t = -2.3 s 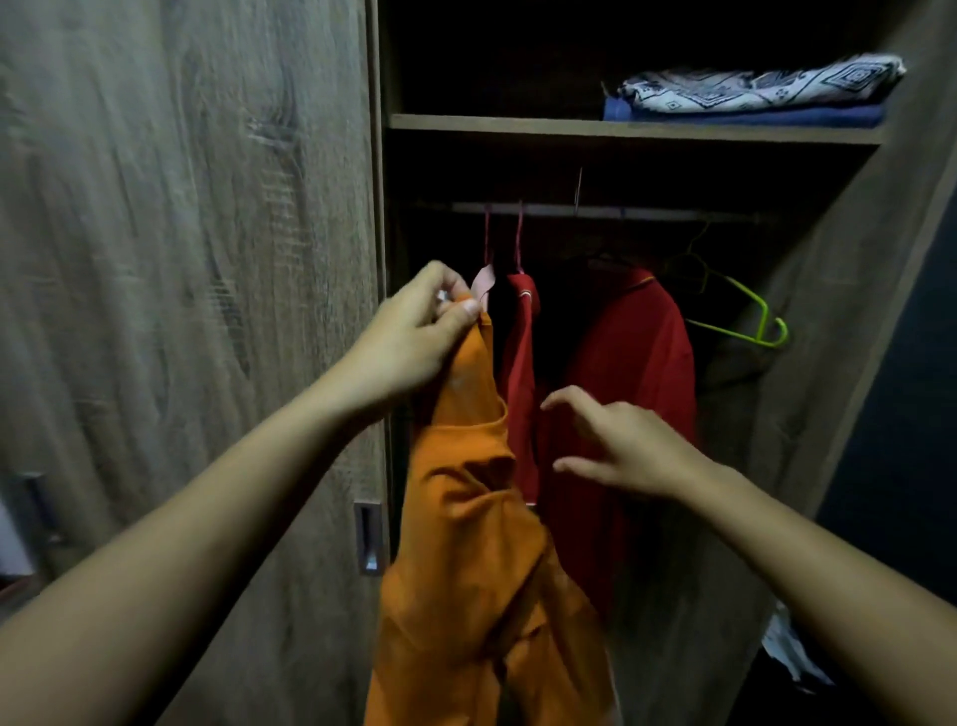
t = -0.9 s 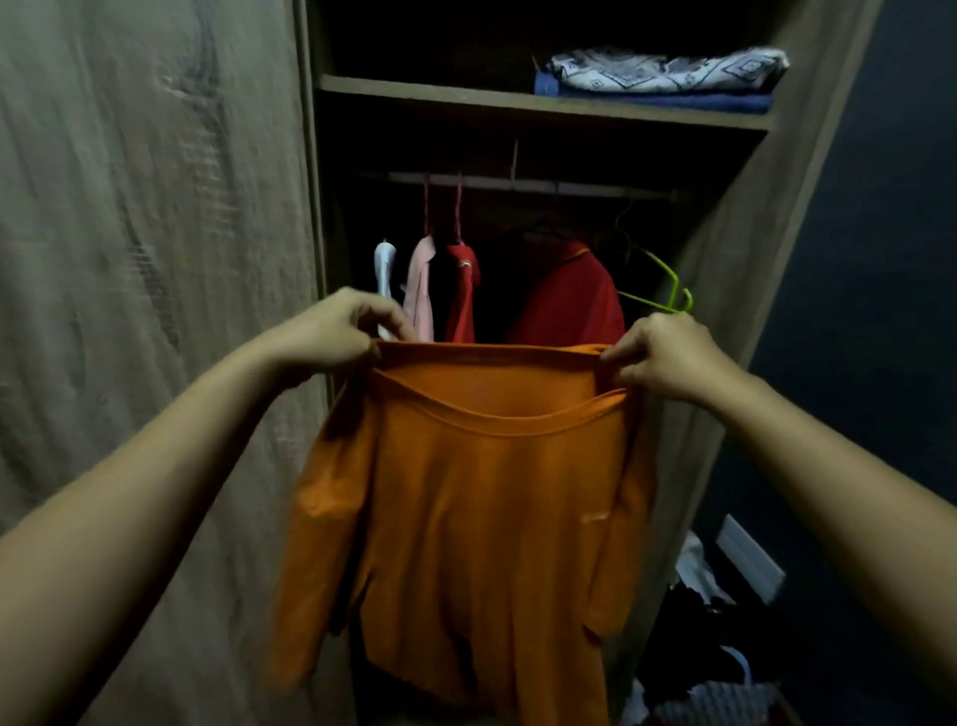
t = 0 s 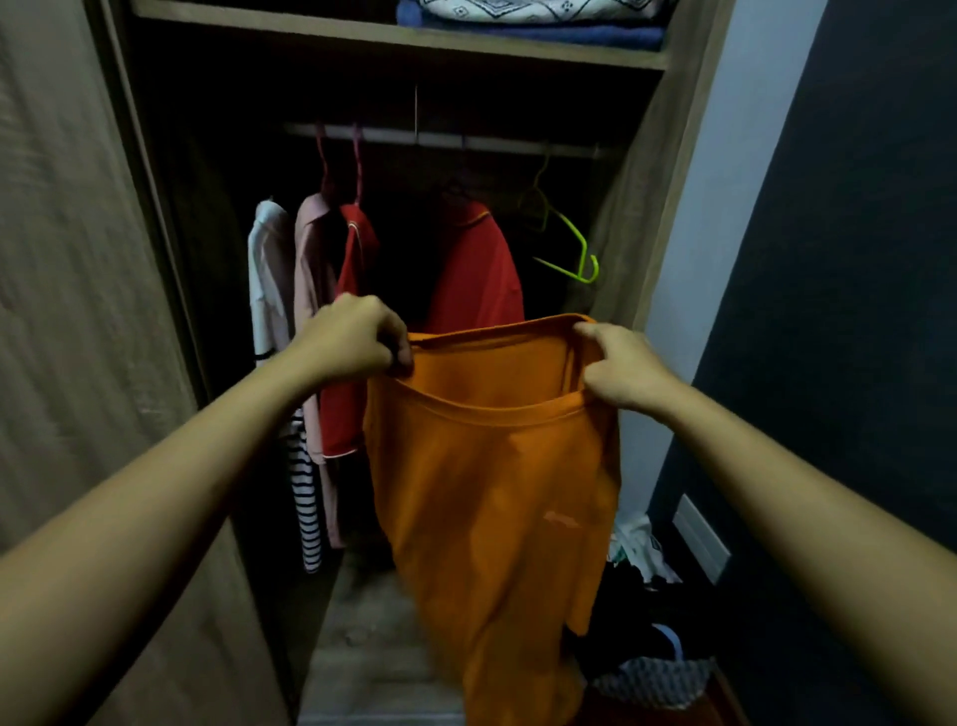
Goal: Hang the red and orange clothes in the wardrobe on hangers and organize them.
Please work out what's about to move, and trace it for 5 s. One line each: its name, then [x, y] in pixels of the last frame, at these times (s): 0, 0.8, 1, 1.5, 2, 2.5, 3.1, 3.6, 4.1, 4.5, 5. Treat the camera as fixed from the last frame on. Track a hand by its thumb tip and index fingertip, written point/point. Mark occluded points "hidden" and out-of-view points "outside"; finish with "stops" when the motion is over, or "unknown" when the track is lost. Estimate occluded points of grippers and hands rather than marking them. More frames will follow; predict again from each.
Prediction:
orange T-shirt: [496, 501] [588, 445] [584, 442] [575, 448] [572, 460] [558, 479] [512, 502] [509, 503] [462, 523] [411, 485] [388, 485]
lime green plastic hanger: [553, 240] [550, 222] [555, 222] [553, 196] [510, 207] [380, 283] [459, 314] [476, 296] [478, 361] [397, 291] [373, 289]
left hand: [398, 366]/[416, 370] [581, 231]/[568, 243] [597, 228]/[578, 245] [601, 217]/[594, 201] [500, 221]/[509, 231] [284, 315]/[307, 328] [361, 318]/[370, 307] [354, 444]/[356, 444] [379, 395]/[382, 349] [267, 314]/[283, 322] [241, 315]/[257, 307]
right hand: [590, 371]/[569, 316] [606, 346]/[590, 293] [612, 344]/[595, 294] [609, 343]/[596, 294] [594, 340]/[595, 290] [577, 339]/[589, 304] [478, 294]/[501, 292] [503, 282]/[510, 278] [497, 345]/[496, 348] [550, 361]/[563, 322] [556, 317]/[546, 308]

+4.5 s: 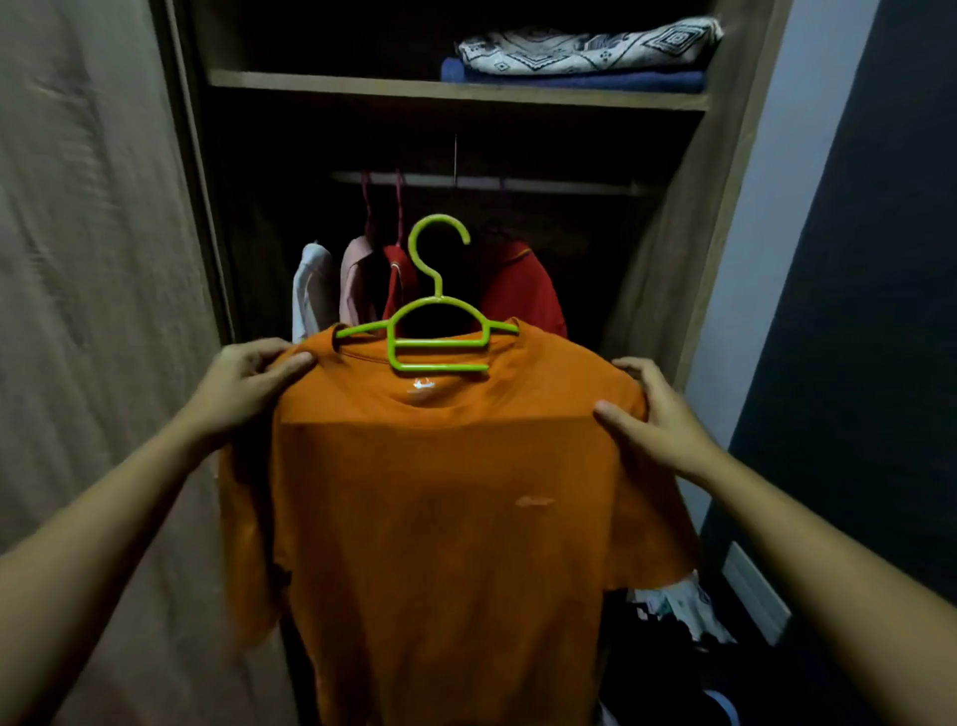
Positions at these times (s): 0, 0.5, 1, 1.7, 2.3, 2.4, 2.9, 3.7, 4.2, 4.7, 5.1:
orange T-shirt: [449, 531] [426, 532] [436, 534] [557, 594] [627, 427] [623, 414] [601, 373] stops
lime green plastic hanger: [438, 332] [416, 330] [478, 357] [629, 333] [606, 284] [597, 276] [573, 227] [556, 238] [556, 238] [556, 238] hidden
red polo with white trim on a pink hanger: [398, 284] [398, 284] [398, 284] [398, 284] [398, 284] [398, 284] [398, 284] [406, 353] [435, 384] [428, 372] [428, 372]
dark red polo with orange trim: [520, 292] [520, 292] [520, 292] [520, 292] [502, 371] [493, 358] [494, 353] [504, 365] [511, 380] stops
left hand: [312, 354]/[327, 362] [288, 356]/[304, 349] [349, 370]/[348, 385] [541, 315]/[518, 328] [555, 275]/[507, 256] [537, 279]/[502, 256] [540, 294]/[513, 253] [426, 269]/[389, 226] [434, 284]/[404, 251] [375, 354]/[348, 321] [252, 481]/[243, 444]
right hand: [593, 403]/[606, 362] [599, 357]/[587, 347] [560, 365]/[553, 360] [573, 348]/[584, 353] [601, 305]/[608, 284] [596, 291]/[597, 287] [582, 244]/[582, 242] [483, 260]/[503, 223] [507, 288]/[518, 250] [433, 412]/[451, 366] [294, 566]/[316, 525]

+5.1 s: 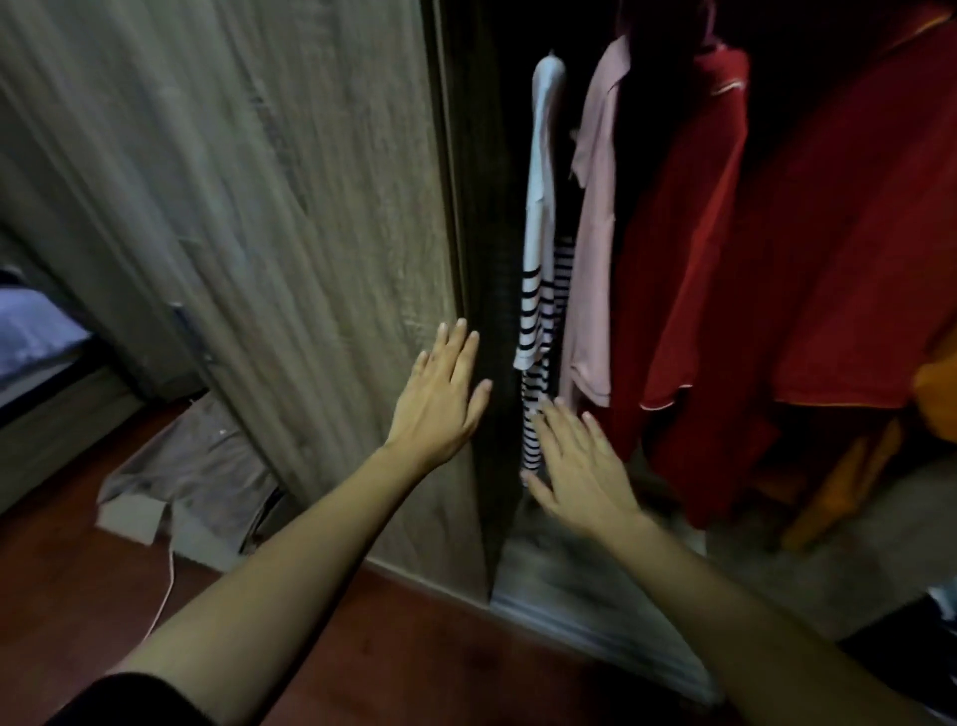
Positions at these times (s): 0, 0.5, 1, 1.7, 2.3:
wooden sliding wardrobe door: [292, 240] [300, 232] [334, 221] [567, 226] [781, 236]
left hand: [482, 379]/[465, 332] [414, 340]/[432, 298] [438, 333]/[472, 304] [680, 381]/[726, 346] [857, 436]/[950, 385]
right hand: [522, 475]/[537, 430] [442, 437]/[440, 403] [477, 436]/[472, 417] [690, 509]/[669, 472] [873, 556]/[835, 514]

